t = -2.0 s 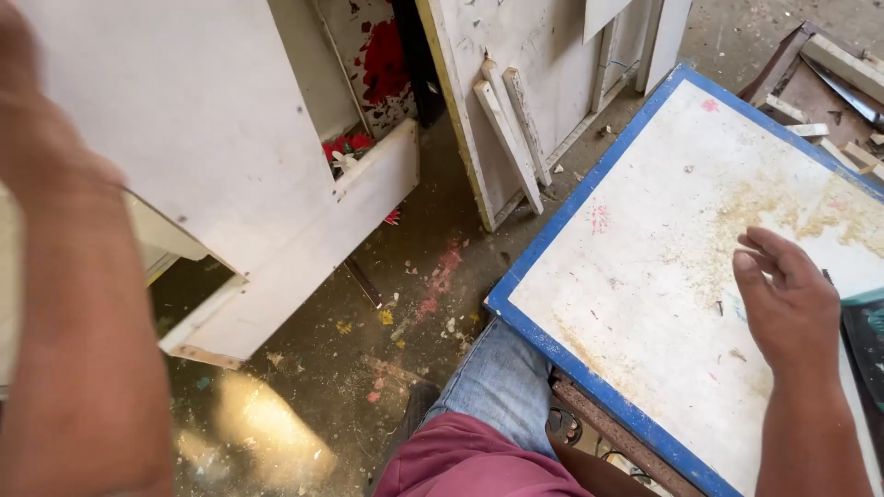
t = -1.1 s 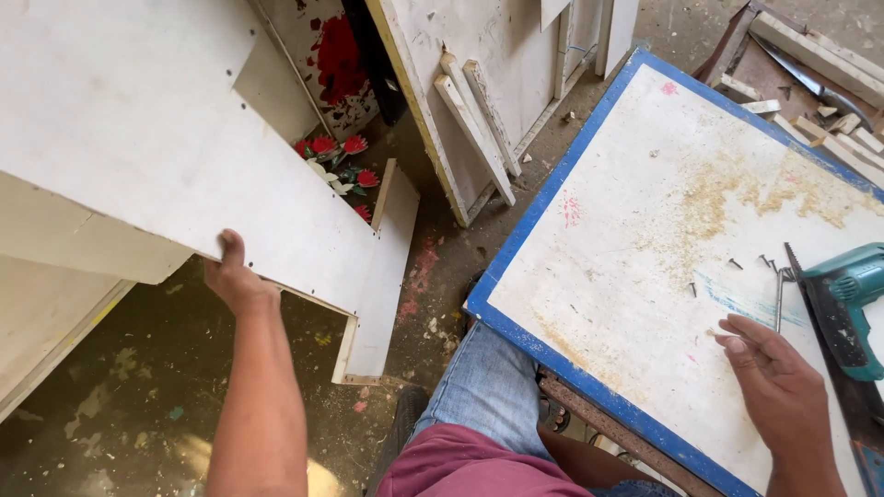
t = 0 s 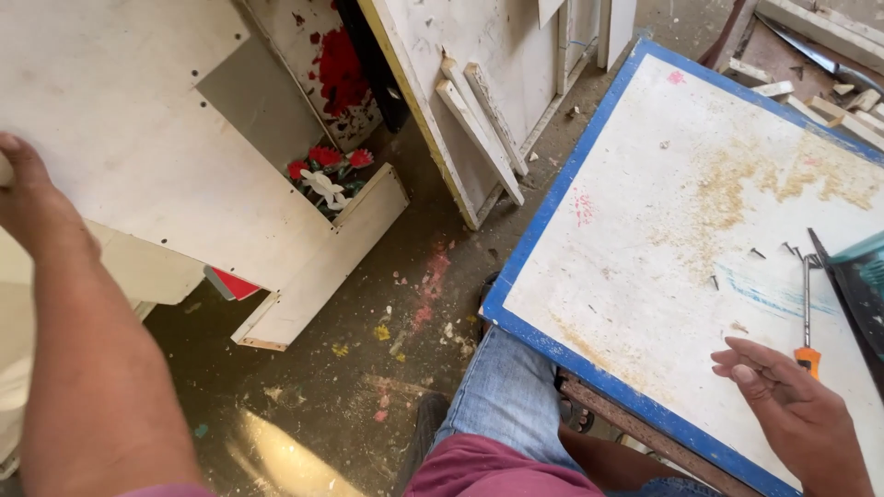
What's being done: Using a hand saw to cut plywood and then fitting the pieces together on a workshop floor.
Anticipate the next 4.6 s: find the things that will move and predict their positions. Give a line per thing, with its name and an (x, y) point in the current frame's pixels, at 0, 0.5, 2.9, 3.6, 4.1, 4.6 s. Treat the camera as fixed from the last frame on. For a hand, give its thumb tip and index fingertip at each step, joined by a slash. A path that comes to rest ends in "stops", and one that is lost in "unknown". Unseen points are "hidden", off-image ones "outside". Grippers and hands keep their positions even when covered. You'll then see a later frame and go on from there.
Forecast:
white plywood cutout with screwed-on base: (138, 152) (837, 332) stops
white plywood number 4 cutout: (550, 11) (550, 11) outside outside outside outside
left hand: (2, 136)/outside (161, 191)/(131, 184) outside outside (497, 191)/(503, 127) (461, 197)/(473, 171)

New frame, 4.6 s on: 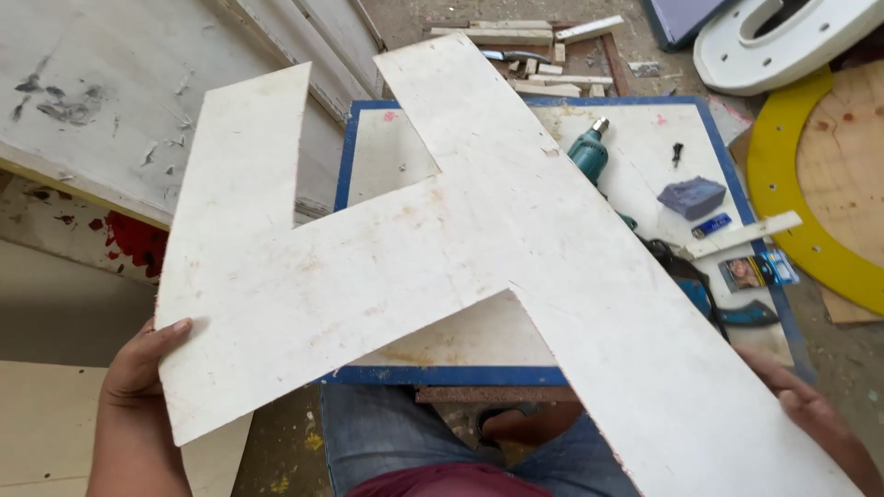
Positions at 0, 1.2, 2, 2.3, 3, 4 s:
white plywood number 4 cutout: (449, 242) (445, 302) (376, 343) (374, 349) (405, 340) (412, 329)
orange-handled screwdriver: (555, 249) (555, 249) (564, 257) (582, 234) (605, 157) (564, 170)
teal electric drill: (590, 159) (590, 159) (590, 159) (590, 159) (594, 166) (644, 153)
left hand: (192, 327)/(215, 294) (426, 263)/(401, 239) (340, 263)/(298, 270) (324, 272)/(281, 284) (360, 265)/(321, 278) (375, 261)/(338, 272)
right hand: (786, 376)/(754, 347) (679, 426)/(671, 428) (560, 285)/(577, 252) (572, 241)/(577, 232) (600, 208)/(615, 180) (581, 186)/(589, 174)

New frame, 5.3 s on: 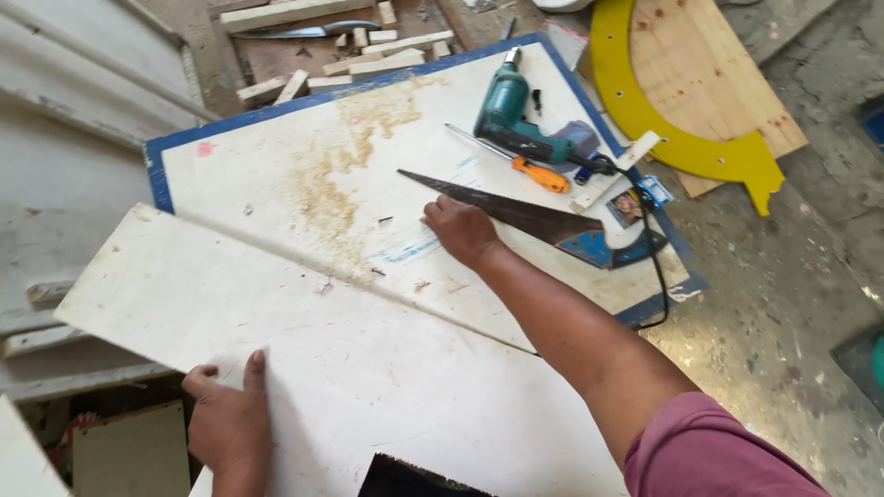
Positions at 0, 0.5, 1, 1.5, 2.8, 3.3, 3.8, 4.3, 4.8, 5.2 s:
white plywood number 4 cutout: (331, 400) (331, 393) (331, 390) (306, 442) (343, 409) (317, 412) (357, 339) (354, 329) (394, 261) (422, 247)
blue-handled hand saw: (552, 225) (552, 225) (552, 225) (552, 225) (552, 225) (552, 225) (552, 225) (638, 252) (649, 271) (603, 282)
bunch of dark screws: (435, 211) (603, 195) (604, 213) (605, 229) stops
left hand: (258, 350)/(214, 376) (269, 331)/(229, 351) (282, 321)/(241, 337) (251, 360)/(210, 382) (259, 359)/(217, 382) (262, 340)/(219, 355) (323, 260)/(281, 262) (332, 237)/(285, 239) (401, 181)/(370, 182) (413, 182)/(393, 177)
right hand: (427, 220)/(438, 218) (586, 196)/(590, 206) (524, 220)/(526, 217) (415, 256)/(411, 252) (596, 219)/(593, 210) (586, 372)/(589, 362) (626, 290)/(624, 262) (589, 276)/(579, 241) (630, 349)/(627, 314) (597, 351)/(596, 314)

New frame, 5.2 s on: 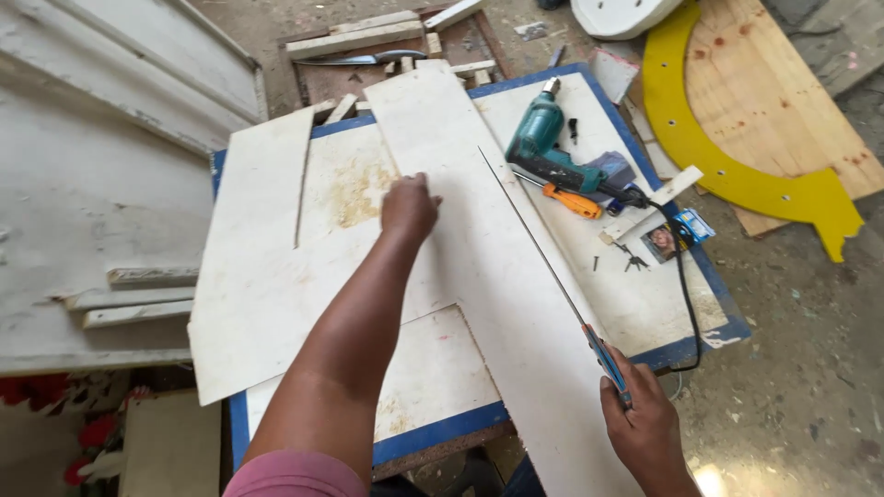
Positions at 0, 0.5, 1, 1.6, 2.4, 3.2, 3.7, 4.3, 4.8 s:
white plywood number 4 cutout: (442, 262) (411, 255) (413, 262) stops
blue-handled hand saw: (573, 306) (541, 284) (542, 291) (545, 289) (513, 260) (510, 266) (488, 277) outside outside
long white wooden strip: (138, 313) (138, 313) (138, 313) (138, 313) (160, 305) (172, 295) outside (189, 397) (354, 335)
left hand: (437, 199)/(419, 193) (235, 308)/(185, 304) (237, 345)/(224, 348) (243, 340)/(231, 341) (121, 320)/(73, 318) (128, 310)/(110, 319) outside outside (171, 398)/(172, 396)
right hand: (606, 384)/(608, 346) (570, 348)/(573, 307) (600, 372)/(605, 334) (604, 357)/(618, 328) (553, 344)/(565, 320) (562, 352)/(572, 328) (544, 339)/(553, 315) (472, 337)/(491, 293) (507, 287)/(500, 263)

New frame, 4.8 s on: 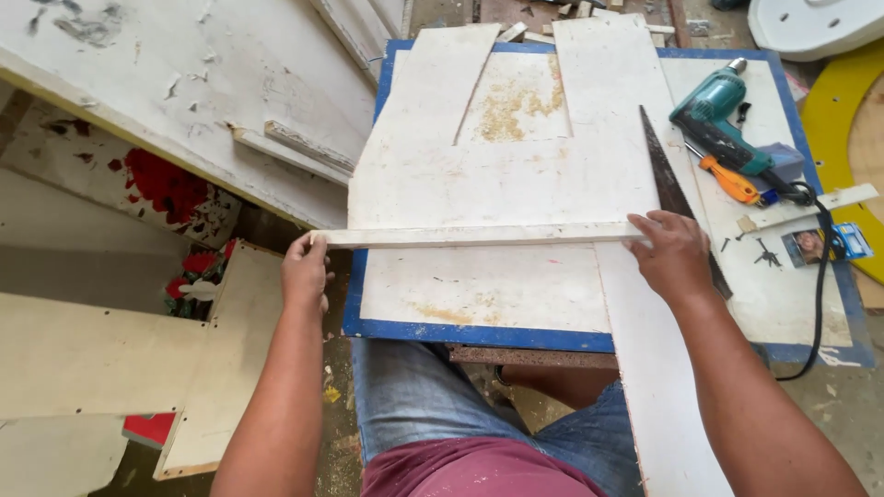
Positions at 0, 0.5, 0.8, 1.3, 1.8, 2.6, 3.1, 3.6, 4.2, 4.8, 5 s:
long white wooden strip: (477, 235) (490, 235) (493, 237) (504, 238) (650, 281) (646, 284) (631, 283) (693, 259) (775, 233) (683, 246) (647, 229)
left hand: (311, 233)/(307, 235) (284, 230)/(315, 232) (291, 225)/(296, 224) (290, 212)/(299, 191) (498, 292)/(478, 229) (502, 283)/(508, 236) (500, 281)/(480, 258) (421, 234)/(435, 227) (629, 317)/(599, 212) (547, 294)/(527, 268) (476, 270)/(466, 267)
right hand: (628, 241)/(630, 216) (647, 249)/(650, 217) (652, 252)/(665, 230) (675, 276)/(689, 255) (785, 305)/(796, 285) (782, 313)/(780, 290) (769, 310)/(775, 279) outside (730, 237)/(737, 207) (651, 260)/(628, 221) (615, 249)/(596, 218)

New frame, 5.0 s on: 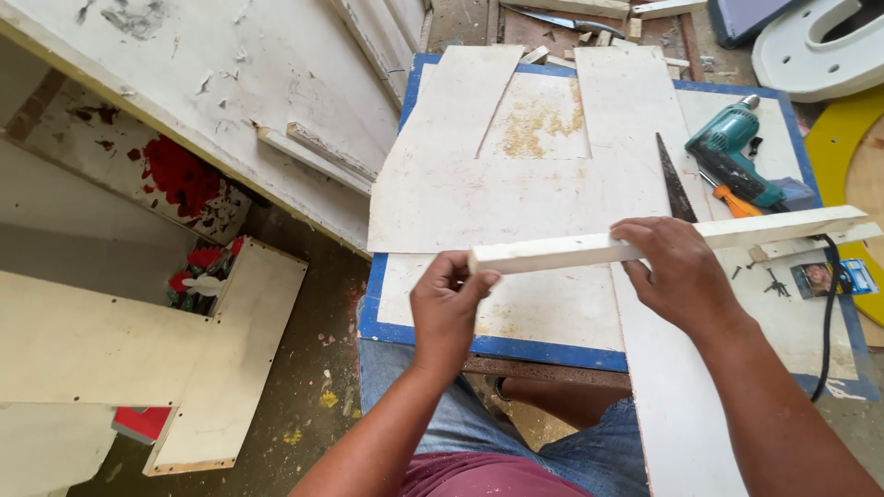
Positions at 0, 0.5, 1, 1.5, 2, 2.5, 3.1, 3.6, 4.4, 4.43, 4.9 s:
blue-handled hand saw: (680, 204) (680, 204) (680, 204) (680, 204) (680, 204) (717, 255) (711, 260) stops
long white wooden strip: (670, 237) (563, 234) (541, 240) (540, 237) (519, 238) (521, 235) (523, 238) (516, 239) stops
left hand: (496, 270)/(486, 268) (371, 230)/(370, 225) (369, 234)/(370, 233) (370, 230)/(369, 231) (362, 231)/(362, 230) (359, 229)/(358, 230) (360, 230)/(360, 232) (351, 228)/(351, 230) stops
right hand: (628, 260)/(612, 229) (495, 244)/(483, 228) (487, 252)/(476, 229) (598, 249)/(593, 226) (650, 268)/(678, 233) (693, 285)/(720, 265) (609, 251)/(608, 222) (596, 249)/(595, 228) (606, 257)/(604, 232) (610, 258)/(609, 232) (616, 255)/(617, 234)

